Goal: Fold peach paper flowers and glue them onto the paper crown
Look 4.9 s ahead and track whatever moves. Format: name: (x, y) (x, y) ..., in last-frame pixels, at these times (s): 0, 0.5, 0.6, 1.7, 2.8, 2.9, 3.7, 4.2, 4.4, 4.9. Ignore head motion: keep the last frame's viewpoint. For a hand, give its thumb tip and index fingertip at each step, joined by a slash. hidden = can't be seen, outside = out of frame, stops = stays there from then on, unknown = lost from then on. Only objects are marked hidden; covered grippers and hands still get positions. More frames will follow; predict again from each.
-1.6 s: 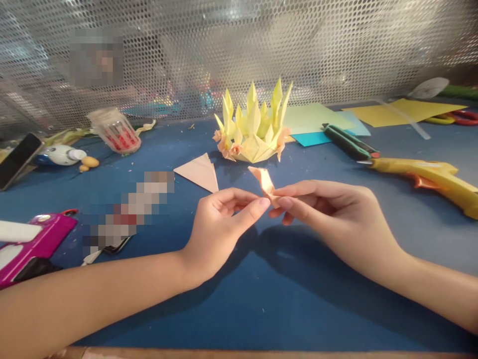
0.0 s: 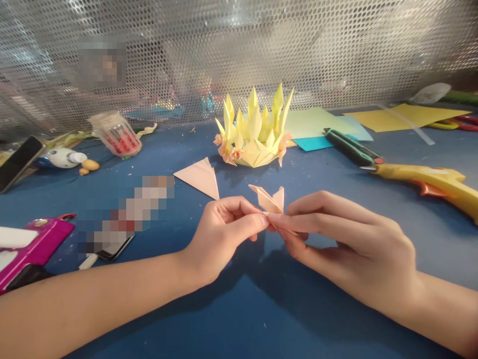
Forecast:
left hand: (271, 218)/(263, 234) (268, 206)/(267, 227) (268, 206)/(265, 228) (278, 209)/(275, 221) (275, 210)/(274, 222) (275, 208)/(272, 220) (273, 219)/(281, 210) (269, 222)/(277, 226) (268, 224)/(278, 229) (278, 224)/(280, 214)
right hand: (286, 226)/(266, 229) (284, 231)/(264, 226) (283, 226)/(266, 226) (268, 228)/(281, 237) (278, 221)/(286, 219) (282, 225)/(275, 223) (281, 220)/(284, 227) (289, 225)/(289, 227) (292, 224)/(287, 229) (297, 218)/(290, 224)

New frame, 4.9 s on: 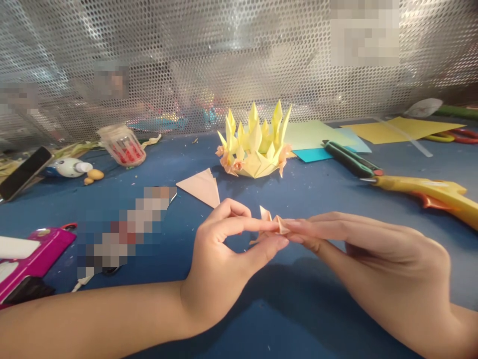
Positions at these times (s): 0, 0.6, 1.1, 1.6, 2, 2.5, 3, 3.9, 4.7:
peach paper flower: (273, 222) (268, 219) (270, 220) (265, 221) (268, 225) (284, 216) (275, 217) (276, 226) (280, 241)
left hand: (280, 238)/(281, 227) (277, 235)/(285, 237) (269, 231)/(279, 234) (276, 236)/(285, 236) (279, 235)/(265, 202) (272, 229)/(270, 210) (279, 228)/(270, 218) (286, 231)/(277, 230) (279, 223)/(277, 230)
right hand: (298, 231)/(291, 238) (294, 231)/(293, 234) (285, 232)/(307, 232) (280, 231)/(295, 223) (291, 224)/(325, 222) (285, 215)/(312, 211) (277, 229)/(280, 226) (280, 226)/(284, 230) (286, 232)/(278, 235)

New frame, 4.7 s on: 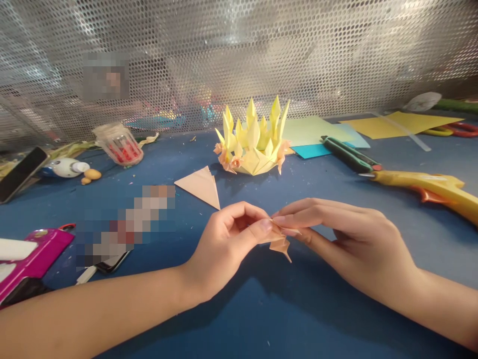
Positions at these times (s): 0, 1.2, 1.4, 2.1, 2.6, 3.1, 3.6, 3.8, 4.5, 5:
peach paper flower: (278, 237) (272, 224) (273, 225) (284, 232) (277, 224) (279, 230) (283, 237) (282, 237) (278, 229) (278, 228)
left hand: (277, 220)/(275, 227) (267, 217)/(267, 229) (268, 215)/(264, 227) (280, 227)/(280, 225) (276, 227)/(273, 235) (284, 235)/(281, 246) (279, 236)/(282, 251) (275, 235)/(280, 252) (276, 227)/(274, 236) (271, 226)/(275, 238)
right hand: (285, 228)/(276, 232) (279, 235)/(280, 225) (282, 237)/(282, 232) (287, 231)/(284, 235) (286, 231)/(283, 233) (287, 231)/(288, 239) (286, 242)/(291, 245) (285, 243)/(292, 247) (281, 229)/(284, 232) (284, 232)/(279, 231)

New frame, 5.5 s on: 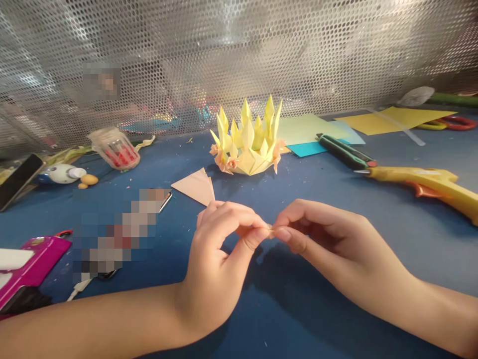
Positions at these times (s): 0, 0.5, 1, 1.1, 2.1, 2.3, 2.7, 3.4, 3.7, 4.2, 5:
peach paper flower: (270, 231) (271, 234) (278, 235) (277, 235) (265, 221) (262, 225) (268, 234) stops
left hand: (264, 224)/(268, 240) (275, 232)/(273, 236) (265, 232)/(273, 245) (269, 236)/(274, 247) (272, 236)/(269, 226) (262, 220)/(264, 220) (276, 222)/(274, 231) (271, 220)/(268, 232) (271, 227)/(268, 232) (268, 224)/(265, 233) (270, 221)/(260, 235)
right hand: (270, 236)/(276, 239) (269, 236)/(277, 245) (275, 238)/(273, 228) (278, 239)/(278, 234) (288, 223)/(283, 223) (294, 218)/(283, 227) (304, 229)/(286, 233) (295, 221)/(293, 232) (299, 224)/(303, 247) (294, 225)/(282, 230) (303, 224)/(296, 231)

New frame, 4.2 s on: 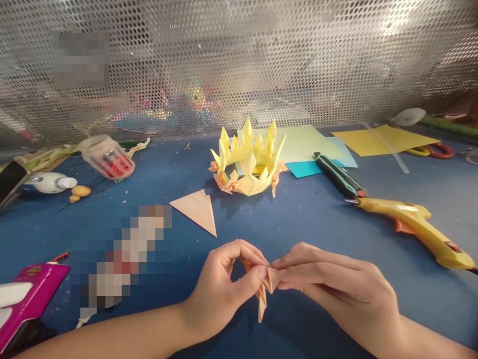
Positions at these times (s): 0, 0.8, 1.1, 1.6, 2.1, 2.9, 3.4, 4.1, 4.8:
peach paper flower: (267, 280) (266, 281) (264, 279) (263, 260) (269, 263) (272, 273) (270, 268) (274, 271) (262, 254)
left hand: (266, 268)/(263, 278) (267, 266)/(258, 280) (261, 266)/(256, 269) (261, 269)/(267, 286) (257, 268)/(255, 285) (265, 277)/(256, 291) (265, 273)/(270, 287) (262, 275)/(269, 294) (265, 261)/(265, 266)
right hand: (289, 280)/(279, 288) (298, 278)/(292, 294) (295, 283)/(298, 306) (300, 301)/(289, 312) (285, 279)/(270, 276) (288, 289)/(274, 293) (286, 280)/(276, 288) (297, 304)/(281, 317) (280, 242)/(279, 241)

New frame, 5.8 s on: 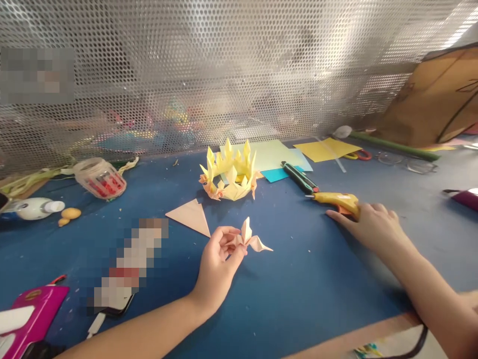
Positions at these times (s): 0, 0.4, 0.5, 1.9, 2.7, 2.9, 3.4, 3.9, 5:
peach paper flower: (249, 241) (252, 244) (252, 245) (254, 250) (254, 251) (254, 251) (253, 249) (252, 248) (255, 252)
yellow hot glue gun: (344, 202) (358, 189) (361, 192) (312, 240) (313, 241) (313, 242) (314, 242) (312, 238) (310, 234)
left hand: (248, 244)/(240, 236) (248, 247)/(244, 242) (248, 248)/(244, 243) (249, 255)/(251, 246) stops
right hand: (327, 207)/(356, 217) (329, 206)/(372, 201) (328, 208)/(366, 208) (296, 226)/(307, 235) (301, 228)/(306, 235) (301, 229)/(306, 236) (304, 228)/(307, 235) (304, 227)/(307, 232) (298, 226)/(306, 229)

